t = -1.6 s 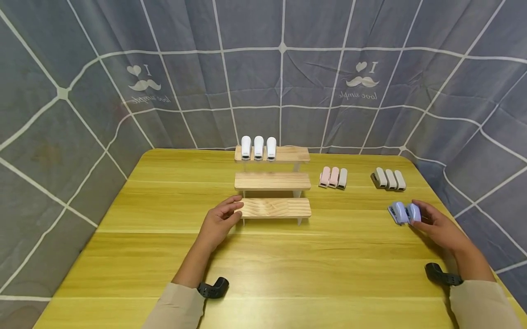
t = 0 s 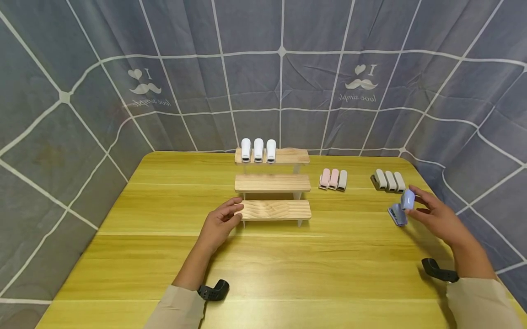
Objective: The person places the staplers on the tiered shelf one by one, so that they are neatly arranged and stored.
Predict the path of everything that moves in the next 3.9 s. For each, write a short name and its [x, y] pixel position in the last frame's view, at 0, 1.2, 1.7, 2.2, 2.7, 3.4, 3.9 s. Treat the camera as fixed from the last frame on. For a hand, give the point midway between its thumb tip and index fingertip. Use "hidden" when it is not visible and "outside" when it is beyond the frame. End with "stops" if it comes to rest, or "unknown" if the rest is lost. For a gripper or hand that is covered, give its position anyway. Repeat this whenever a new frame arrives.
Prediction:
blue mini stapler: [408, 199] [351, 168] [328, 161] [312, 154] [300, 150] [289, 149] [284, 151]
right hand: [406, 197] [348, 167] [325, 160] [309, 153] [297, 149] [285, 148] [282, 150]

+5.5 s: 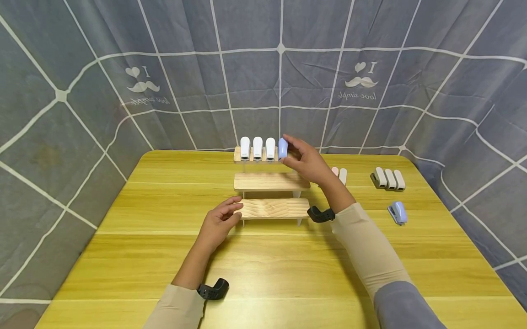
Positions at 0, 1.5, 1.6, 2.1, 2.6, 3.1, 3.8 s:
right hand: [279, 147] [314, 151] [323, 154] [364, 175] [392, 197] [395, 207] [395, 214]

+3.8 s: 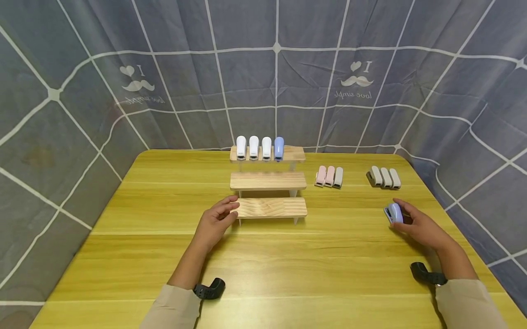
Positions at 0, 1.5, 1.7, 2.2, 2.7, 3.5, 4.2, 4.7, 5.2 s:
blue mini stapler: [394, 214] [393, 210] [389, 208] [373, 201] [357, 193] [333, 172] [312, 150] [298, 146] [292, 147]
right hand: [390, 212] [390, 209] [387, 207] [371, 200] [354, 192] [329, 170] [308, 149] [294, 145] [288, 146]

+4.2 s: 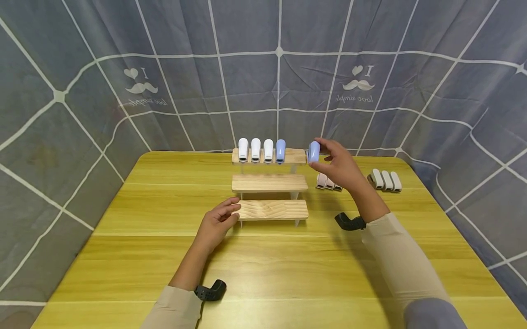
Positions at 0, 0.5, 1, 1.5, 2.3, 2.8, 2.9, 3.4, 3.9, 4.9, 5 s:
blue mini stapler: [314, 153] [299, 149] [293, 150] stops
right hand: [310, 151] [295, 148] [290, 149] [289, 148] [291, 148] [301, 148] [306, 150] [332, 164] [340, 172] [337, 177] [337, 177]

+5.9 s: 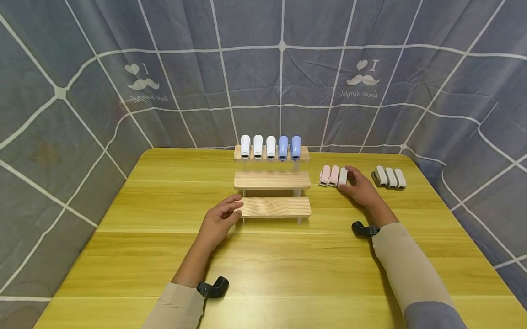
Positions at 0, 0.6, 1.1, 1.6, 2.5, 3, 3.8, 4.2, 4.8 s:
off-white mini stapler: [342, 177] [343, 177] [345, 175] [342, 167] [305, 172] [283, 171] [255, 175] [247, 176] [245, 178]

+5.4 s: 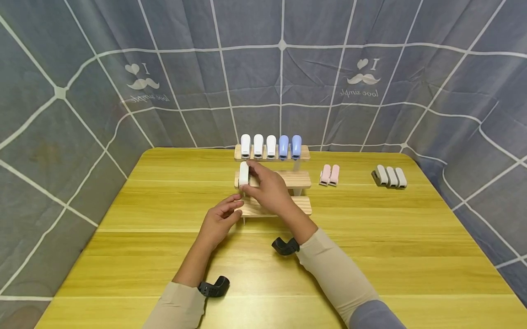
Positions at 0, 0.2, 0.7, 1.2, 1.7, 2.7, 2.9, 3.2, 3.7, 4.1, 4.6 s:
right hand: [240, 174] [239, 174] [239, 174] [249, 173] [292, 164] [334, 170] stops

